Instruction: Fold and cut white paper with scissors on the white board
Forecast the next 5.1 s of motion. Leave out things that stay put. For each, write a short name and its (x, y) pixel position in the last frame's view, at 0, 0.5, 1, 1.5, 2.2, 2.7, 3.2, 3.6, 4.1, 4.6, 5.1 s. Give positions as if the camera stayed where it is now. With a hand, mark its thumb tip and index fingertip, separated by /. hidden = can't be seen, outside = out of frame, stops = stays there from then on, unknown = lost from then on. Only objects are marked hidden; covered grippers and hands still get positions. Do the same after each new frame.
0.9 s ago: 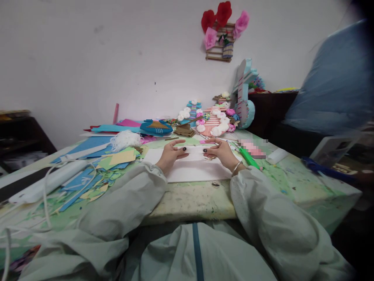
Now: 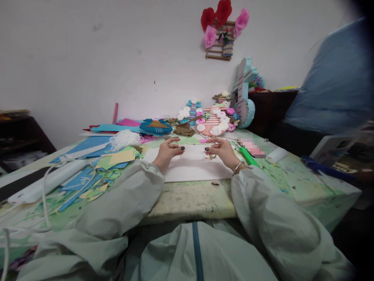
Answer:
left hand: (185, 148)/(180, 140) (182, 148)/(179, 140) (185, 151)/(185, 144) (187, 147)/(185, 141) (194, 155)/(193, 152) (198, 158)/(196, 153) (191, 153)/(191, 149) (188, 150)/(188, 146) (185, 146)/(184, 142) (183, 145)/(179, 138) (181, 142)/(179, 136)
right hand: (206, 149)/(207, 143) (207, 147)/(209, 142) (208, 150)/(205, 144) (208, 144)/(209, 145) (201, 151)/(202, 152) (196, 155)/(197, 156) (201, 149)/(202, 151) (203, 147)/(204, 148) (205, 146)/(207, 147) (209, 144)/(213, 147) (209, 143)/(211, 144)

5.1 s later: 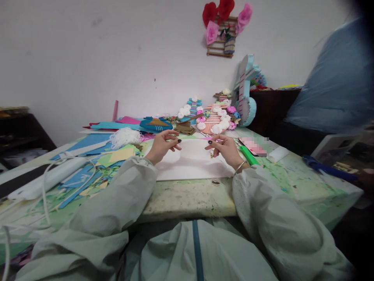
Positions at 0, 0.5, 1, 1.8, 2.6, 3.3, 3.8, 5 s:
thin white paper: (194, 149) (189, 150) (191, 152) (197, 151) (193, 151) (186, 144) (187, 155) (190, 160)
gold-handled scissors: (212, 154) (212, 154) (212, 154) (211, 144) (205, 140) (202, 145) (201, 138) (205, 140)
left hand: (182, 140)/(180, 134) (184, 150)/(180, 149) (190, 156)/(186, 154) (187, 156)/(187, 154) (191, 145)/(183, 142) (197, 154)/(189, 148) (185, 141)/(184, 139) (232, 241)/(251, 192)
right hand: (210, 141)/(212, 142) (204, 151)/(206, 150) (207, 153)/(208, 151) (210, 145)/(213, 152) (201, 140)/(202, 136) (196, 148)/(199, 142) (198, 147)/(200, 140) (203, 149)/(205, 143)

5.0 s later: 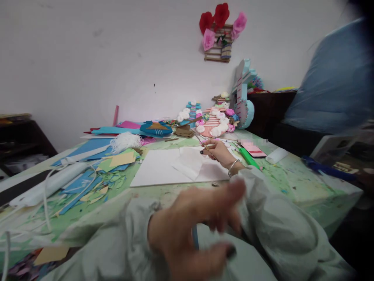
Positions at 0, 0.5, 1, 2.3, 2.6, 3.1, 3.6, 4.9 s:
thin white paper: (189, 162) (189, 162) (187, 162) (189, 162) (189, 160) (188, 158) (190, 159) (199, 167)

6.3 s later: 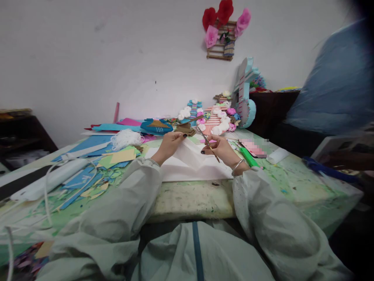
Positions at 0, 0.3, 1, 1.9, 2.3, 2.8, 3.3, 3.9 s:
thin white paper: (190, 156) (189, 154) (189, 158) (188, 159) (185, 146) (183, 143) (182, 142) (186, 148)
left hand: (186, 135)/(179, 142) (183, 133)/(176, 140) (190, 137)/(182, 145) (190, 147)/(183, 143) (179, 138)/(178, 130) (176, 132)/(176, 126) (177, 133)/(177, 127) (182, 138)/(183, 133)
right hand: (203, 153)/(207, 145) (204, 152)/(208, 144) (201, 152)/(207, 145) (204, 149)/(209, 142) (211, 144)/(206, 150) (213, 148)/(199, 162) (217, 145)/(199, 163) (216, 146)/(199, 161)

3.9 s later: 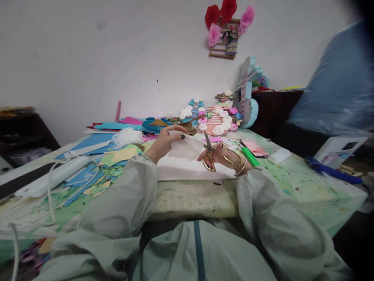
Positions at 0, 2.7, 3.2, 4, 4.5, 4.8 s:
left hand: (184, 137)/(185, 132) (193, 148)/(195, 134) (193, 146)/(194, 135) (192, 144)/(192, 132) (189, 142)/(189, 128) (192, 146)/(193, 133)

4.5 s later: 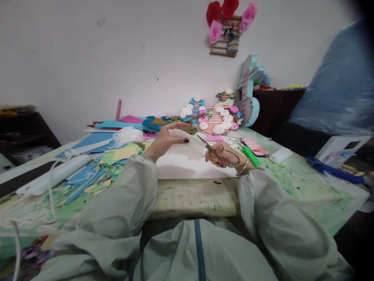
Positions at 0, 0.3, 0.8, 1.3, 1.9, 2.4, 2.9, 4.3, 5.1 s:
thin white paper: (188, 145) (190, 149) (190, 151) (192, 153) (192, 151) (193, 152) (194, 154) (196, 159) (199, 164)
left hand: (189, 140)/(190, 127) (192, 145)/(194, 132) (193, 145)/(194, 133) (194, 147)/(196, 136) (194, 143)/(193, 138) (192, 146)/(189, 147) (193, 146)/(192, 145) (196, 150)/(195, 150) (199, 153)/(197, 154)
right hand: (215, 152)/(209, 161) (216, 154)/(207, 163) (211, 152)/(208, 161) (213, 150)/(205, 151) (211, 151)/(206, 151) (213, 149)/(206, 150) (212, 152)/(205, 151) (207, 156)/(202, 153) (207, 155)/(200, 153)

